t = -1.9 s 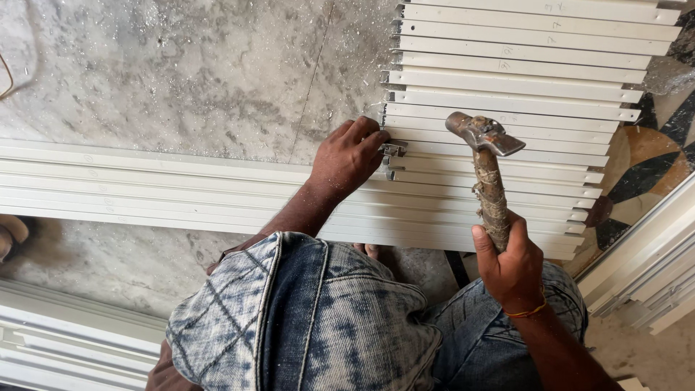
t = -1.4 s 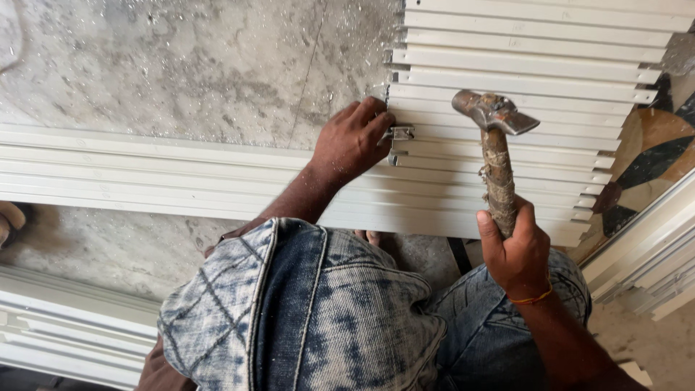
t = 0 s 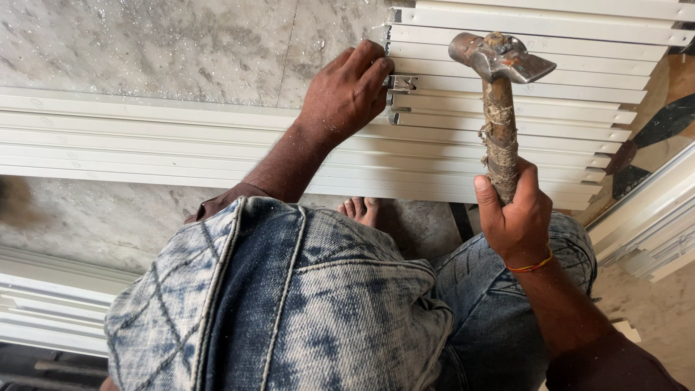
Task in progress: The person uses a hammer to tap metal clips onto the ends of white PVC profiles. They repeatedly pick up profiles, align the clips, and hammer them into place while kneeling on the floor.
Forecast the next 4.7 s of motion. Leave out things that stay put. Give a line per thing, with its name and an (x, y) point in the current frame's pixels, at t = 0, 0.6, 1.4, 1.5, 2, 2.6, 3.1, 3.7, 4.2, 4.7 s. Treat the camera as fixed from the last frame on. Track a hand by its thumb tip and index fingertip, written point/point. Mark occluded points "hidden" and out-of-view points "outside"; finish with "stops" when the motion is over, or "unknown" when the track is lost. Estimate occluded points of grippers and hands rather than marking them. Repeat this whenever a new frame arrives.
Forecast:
hammer with worn wooden handle: (500, 113) (496, 114) (466, 123) (463, 125) (493, 128) (510, 124) (506, 124) (492, 133) (463, 146) (493, 137)
small metal clip: (402, 84) (403, 82) (403, 82) (401, 83) (398, 77) (404, 104) stops
left hand: (384, 81)/(387, 63) (382, 82)/(387, 61) (383, 81)/(388, 62) (384, 80)/(388, 63) (387, 83)/(385, 62) (384, 101)/(390, 86) (382, 99)/(389, 83) (380, 106)/(390, 81) (382, 104)/(391, 81) (383, 101)/(392, 84)
right hand: (482, 178)/(502, 159) (478, 178)/(500, 158) (474, 180)/(494, 159) (476, 184)/(497, 162) (490, 185)/(514, 164) (497, 183)/(523, 164) (495, 182)/(516, 165) (492, 186)/(513, 166) (486, 191)/(503, 172) (503, 190)/(522, 171)

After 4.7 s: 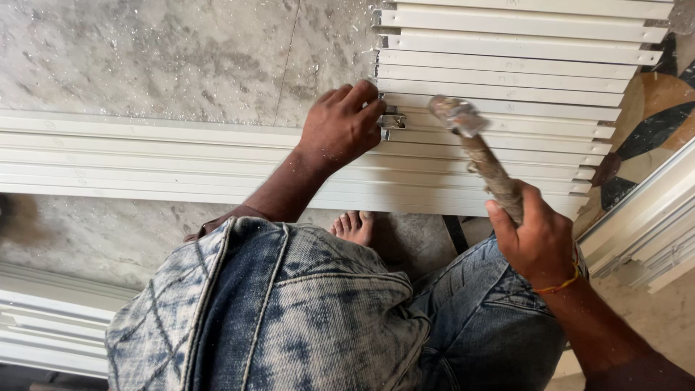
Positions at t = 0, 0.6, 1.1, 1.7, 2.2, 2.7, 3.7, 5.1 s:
hammer with worn wooden handle: (479, 152) (486, 155) (492, 154) (488, 152) (484, 164) (466, 191) (445, 105) (393, 71)
small metal clip: (393, 122) (400, 136) (396, 138) (396, 139) (397, 139) (396, 140) (379, 125) outside
left hand: (375, 119)/(382, 103) (384, 138)/(388, 122) (380, 143)/(385, 125) (384, 145)/(385, 124) (383, 145)/(383, 125) (381, 144)/(382, 127) (364, 143)/(359, 125) outside
right hand: (491, 203)/(508, 185) (494, 207)/(514, 187) (496, 205)/(518, 184) (492, 204)/(514, 183) (497, 205)/(519, 184) (491, 220)/(509, 201) (466, 144)/(490, 129) (411, 122)/(434, 97)

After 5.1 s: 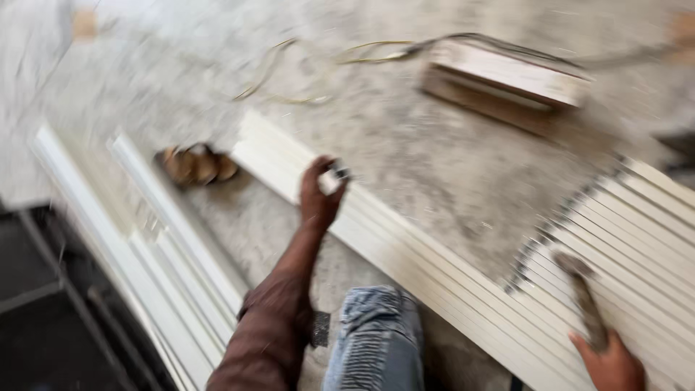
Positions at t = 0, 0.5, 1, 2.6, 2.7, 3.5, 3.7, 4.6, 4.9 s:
hammer with worn wooden handle: (584, 298) (609, 310) (638, 325) (424, 179) (424, 179) (424, 179) (424, 179) (449, 172) (372, 164)
small metal clip: (339, 173) (398, 228) (471, 297) (391, 298) (392, 297) (358, 269) (334, 222) (301, 164) (312, 169)

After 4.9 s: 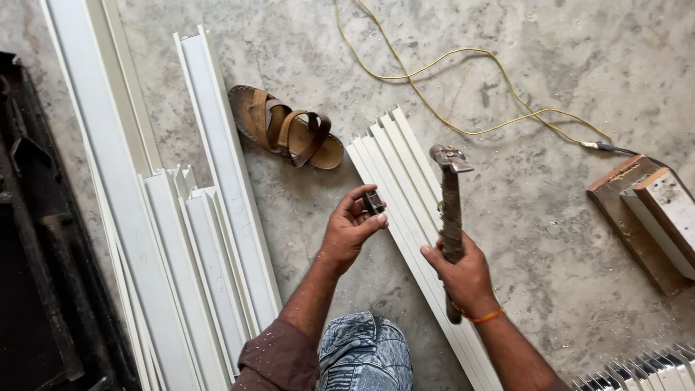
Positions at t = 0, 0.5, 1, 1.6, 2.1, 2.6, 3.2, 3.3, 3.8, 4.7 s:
hammer with worn wooden handle: (452, 217) (430, 233) (430, 232) (429, 230) (429, 230) (426, 230) (392, 195) (382, 188) (430, 211) (429, 211)
small metal clip: (374, 203) (357, 155) (352, 151) (347, 149) (348, 148) (348, 149) (348, 149) (348, 147) (354, 142) (357, 142)
left hand: (380, 215)/(374, 186) (364, 167)/(351, 142) (354, 162)/(343, 137) (351, 159)/(339, 138) (352, 159)/(341, 137) (350, 160)/(342, 136) (351, 163)/(338, 139) (352, 162)/(341, 138) (354, 156)/(344, 131) (363, 153)/(355, 125)
right hand: (423, 250)/(436, 249) (413, 250)/(421, 252) (412, 250)/(421, 254) (415, 249)/(421, 251) (415, 248)/(422, 249) (414, 247)/(422, 248) (387, 217)/(401, 199) (390, 216)/(405, 200) (412, 227)/(426, 225) (413, 226)/(423, 225)

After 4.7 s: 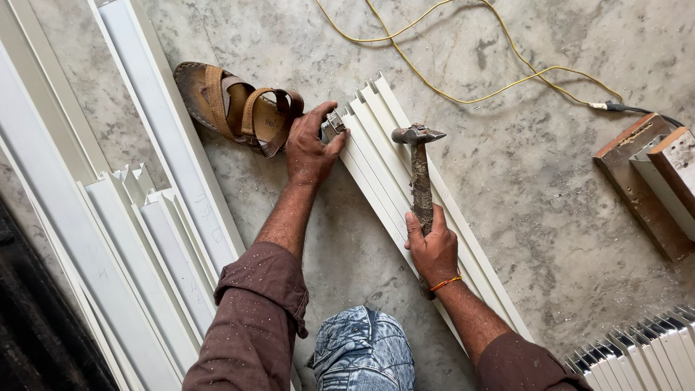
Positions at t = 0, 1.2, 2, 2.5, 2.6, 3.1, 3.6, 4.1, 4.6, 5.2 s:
hammer with worn wooden handle: (422, 195) (431, 198) (430, 199) (430, 200) (429, 201) (390, 177) (431, 193) (430, 192) (429, 192) (392, 154)
small metal clip: (336, 123) (348, 118) (347, 119) (346, 119) (344, 119) (351, 116) (359, 114) (355, 106) stops
left hand: (343, 136)/(331, 104) (355, 133)/(345, 101) (356, 133)/(344, 103) (355, 132)/(343, 102) (355, 132)/(343, 102) (348, 136)/(337, 105) (362, 123)/(354, 92) (363, 119)/(350, 87) stops
right hand: (406, 215)/(417, 213) (416, 220)/(432, 209) (416, 219)/(431, 209) (415, 220)/(431, 209) (416, 221)/(431, 210) (385, 207)/(404, 184) (416, 213)/(428, 207) (414, 211)/(427, 207) (415, 214)/(429, 206) (397, 190)/(416, 171)

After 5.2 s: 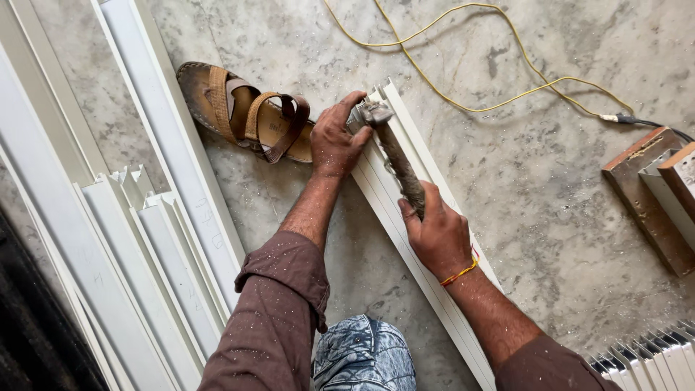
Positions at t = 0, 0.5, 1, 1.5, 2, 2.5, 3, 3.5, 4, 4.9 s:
hammer with worn wooden handle: (400, 163) (442, 196) (440, 196) (441, 195) (441, 194) (415, 148) (452, 194) (449, 194) (450, 193) (450, 186)
small metal clip: (361, 111) (382, 103) (376, 99) (376, 99) (376, 99) (369, 103) (378, 101) (395, 88) (387, 92) (387, 91)
left hand: (369, 127)/(360, 91) (392, 114)/(380, 82) (384, 113)/(371, 79) (383, 114)/(370, 80) (384, 111)/(371, 79) (382, 115)/(372, 79) (388, 110)/(379, 74) (405, 95)/(394, 59) (398, 107)/(386, 66) (396, 104)/(385, 72)
right hand: (405, 200)/(424, 181) (428, 216)/(440, 212) (427, 216)/(439, 213) (427, 216)/(438, 211) (428, 216)/(440, 211) (416, 184)/(436, 162) (436, 215)/(449, 211) (435, 216)/(447, 210) (434, 217)/(447, 210) (435, 214)/(454, 199)

